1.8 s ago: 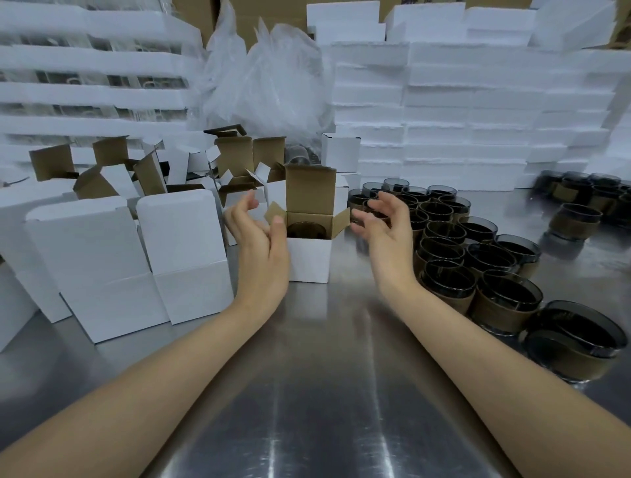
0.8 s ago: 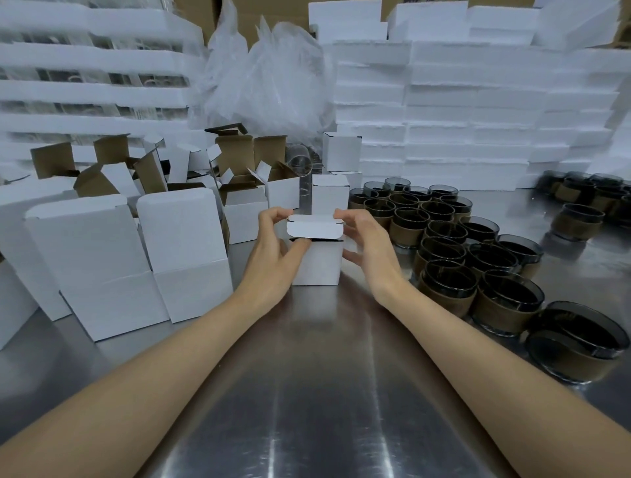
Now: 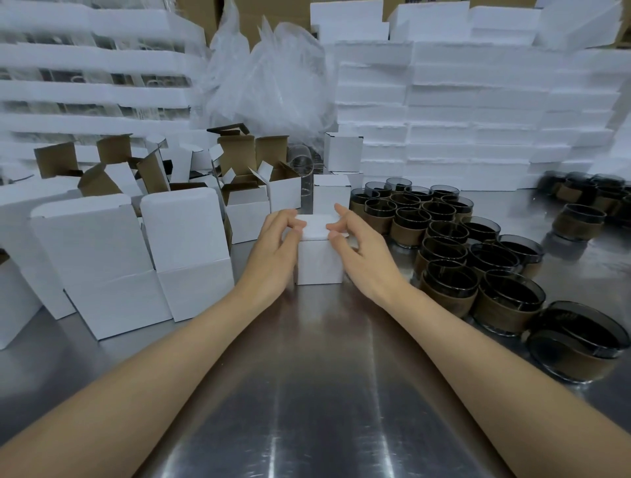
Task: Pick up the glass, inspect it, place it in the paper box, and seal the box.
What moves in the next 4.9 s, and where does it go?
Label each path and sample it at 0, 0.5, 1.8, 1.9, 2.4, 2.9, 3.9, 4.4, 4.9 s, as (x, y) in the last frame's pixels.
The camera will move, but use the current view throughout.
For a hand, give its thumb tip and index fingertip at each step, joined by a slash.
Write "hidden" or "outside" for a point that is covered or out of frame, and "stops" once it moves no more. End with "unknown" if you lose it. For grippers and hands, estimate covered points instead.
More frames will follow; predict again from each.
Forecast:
white paper box: (319, 251) (315, 246) (333, 160) stops
white paper box: (247, 212) (247, 212) (247, 212) (247, 212) (250, 209) (313, 233) (319, 238) (318, 233) (284, 206)
smoky glass with brown sleeve: (409, 228) (409, 228) (409, 228) (409, 228) (409, 228) (409, 228) (409, 228) (412, 226) (367, 226)
left hand: (297, 221)/(307, 224) (289, 232)/(301, 215) (290, 230)/(313, 239) (290, 228)/(313, 238) (284, 224)/(288, 229) (289, 217)/(301, 233) (288, 223)/(288, 208) (292, 232)/(301, 205) (294, 248)/(304, 225)
right hand: (332, 231)/(329, 217) (289, 268)/(325, 223) (320, 180)/(340, 157) (322, 181)/(337, 157) (269, 208)/(268, 204) (316, 223)/(311, 229) (331, 218)/(330, 231) (379, 221)/(388, 205) (343, 239)/(343, 201)

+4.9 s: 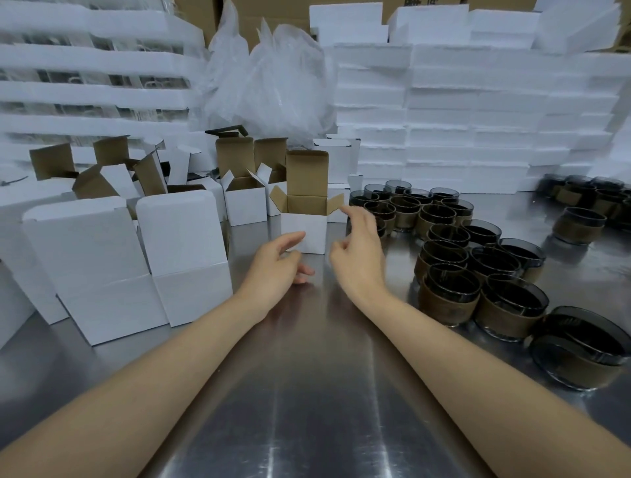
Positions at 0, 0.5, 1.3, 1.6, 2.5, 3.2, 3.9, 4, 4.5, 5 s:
smoky glass with brown sleeve: (367, 230) (352, 233) (323, 217) (320, 211) (326, 219) (334, 223) (325, 219) (325, 219) (318, 222) (326, 219)
left hand: (292, 251)/(303, 228) (301, 254)/(308, 233) (309, 234)/(305, 210) (300, 232)/(317, 228) (311, 238)/(306, 224) (321, 242)/(326, 222) (313, 238)/(303, 210) (308, 242)/(303, 209) (300, 249)/(299, 207) (328, 244)/(309, 204)
right hand: (342, 242)/(342, 204) (339, 230)/(373, 208) (307, 240)/(336, 193) (312, 235)/(338, 191) (318, 244)/(335, 194) (312, 243)/(330, 214) (304, 246)/(329, 200) (305, 245)/(334, 196) (303, 246)/(326, 197) (344, 203)/(325, 227)

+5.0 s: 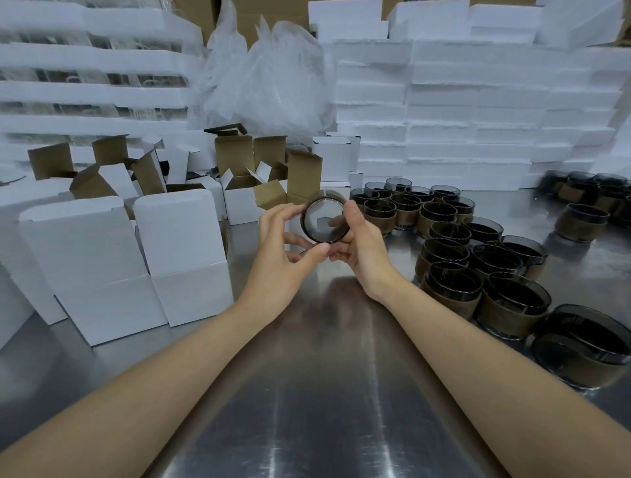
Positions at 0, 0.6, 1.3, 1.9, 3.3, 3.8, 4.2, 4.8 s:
white paper box: (281, 203) (281, 203) (299, 226) (313, 236) (318, 245) stops
smoky glass with brown sleeve: (325, 218) (317, 214) (344, 204) (327, 187) (316, 225) (320, 224) (318, 227) hidden
left hand: (328, 242)/(308, 203) (307, 225)/(303, 214) (297, 246)/(287, 202) (314, 243)/(311, 229) (305, 226)/(292, 231) (307, 230)/(308, 215) (305, 226)/(310, 234) (304, 229)/(299, 212)
right hand: (343, 201)/(325, 225) (336, 206)/(322, 216) (374, 181)/(364, 206) (357, 174)/(341, 189) (323, 229)/(325, 237) (360, 215)/(361, 195) (332, 226)/(330, 205) (328, 221)/(326, 208)

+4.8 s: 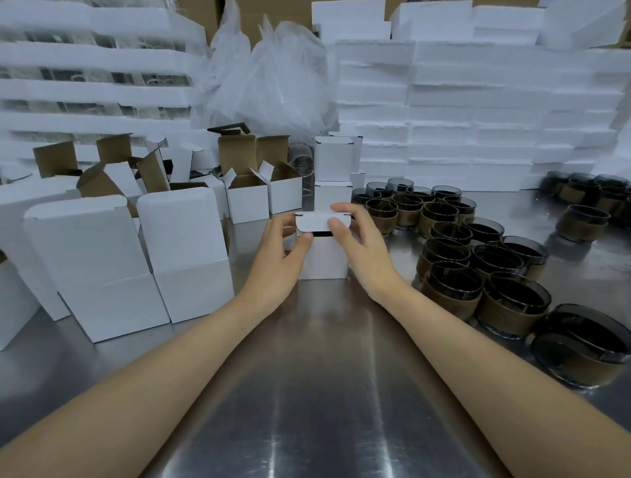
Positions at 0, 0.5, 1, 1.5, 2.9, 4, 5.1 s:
white paper box: (322, 247) (321, 249) (316, 229) (321, 208) (338, 198) stops
white paper box: (247, 196) (247, 196) (247, 196) (247, 196) (290, 215) (316, 239) (300, 233)
smoky glass with brown sleeve: (382, 216) (382, 216) (382, 216) (382, 216) (382, 216) (382, 216) (362, 233)
left hand: (307, 228)/(301, 211) (301, 223)/(311, 218) (286, 229)/(275, 214) (292, 234)/(293, 225) (300, 217)/(272, 186) (319, 239)/(287, 212) (295, 236)/(259, 196)
right hand: (330, 220)/(328, 208) (333, 234)/(321, 224) (332, 240)/(318, 209) (339, 225)/(330, 189) (300, 246)/(296, 244) (335, 250)/(338, 221) (352, 249)/(364, 213)

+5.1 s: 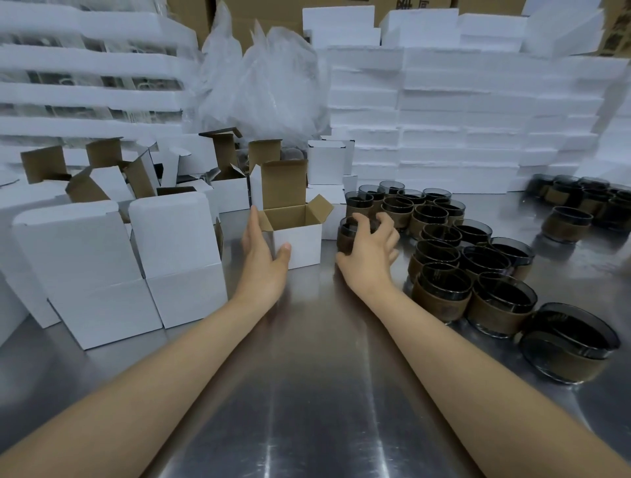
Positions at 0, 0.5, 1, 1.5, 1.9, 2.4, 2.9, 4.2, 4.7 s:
smoky glass with brown sleeve: (355, 236) (346, 217) (337, 217) (346, 207) (349, 216) (359, 236) (356, 207) (364, 212) (355, 204)
left hand: (288, 239)/(252, 200) (290, 246)/(252, 199) (287, 249)/(250, 204) (285, 250)/(251, 207) (287, 249)/(252, 208) (288, 249)/(256, 209) stops
right hand: (345, 252)/(356, 216) (330, 227)/(365, 198) (323, 231)/(355, 196) (360, 218)/(345, 212) (363, 220)/(337, 215) (357, 206)/(333, 217) (383, 199)/(338, 204) (363, 216)/(331, 220) (374, 199)/(339, 210)

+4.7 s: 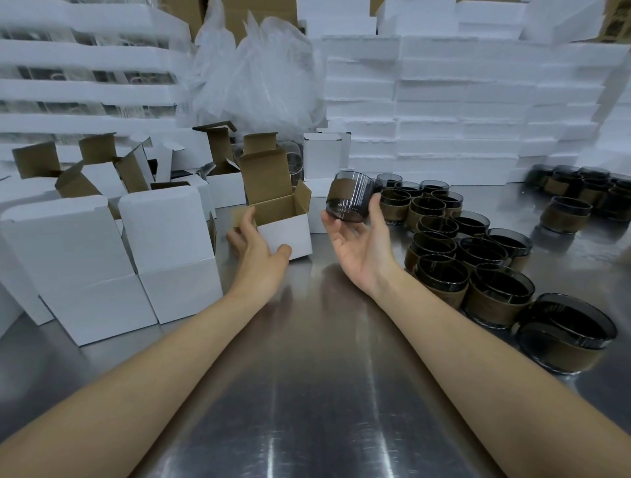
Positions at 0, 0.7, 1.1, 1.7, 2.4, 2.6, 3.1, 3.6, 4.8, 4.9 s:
white paper box: (282, 229) (281, 228) (281, 229) (282, 229) (295, 236) (299, 240) (304, 241) (304, 242) (314, 247) (314, 246)
smoky glass with brown sleeve: (350, 196) (345, 203) (342, 206) (342, 195) (316, 191) (309, 191) (306, 201) (301, 216) hidden hidden
left hand: (283, 244)/(255, 206) (285, 243)/(254, 204) (284, 244)/(255, 206) (284, 243)/(256, 204) (298, 227)/(282, 212) (307, 231)/(289, 219) (302, 231)/(290, 223) (304, 232)/(289, 231) (303, 230)/(302, 212) (304, 230)/(296, 209)
right hand: (369, 192)/(334, 203) (358, 200)/(322, 209) (360, 196)/(329, 207) (326, 213)/(360, 189) (306, 215)/(334, 155) (304, 216)/(316, 158) (318, 208)/(318, 193) (317, 223)/(309, 222) (339, 212)/(328, 196) (331, 208)/(326, 208)

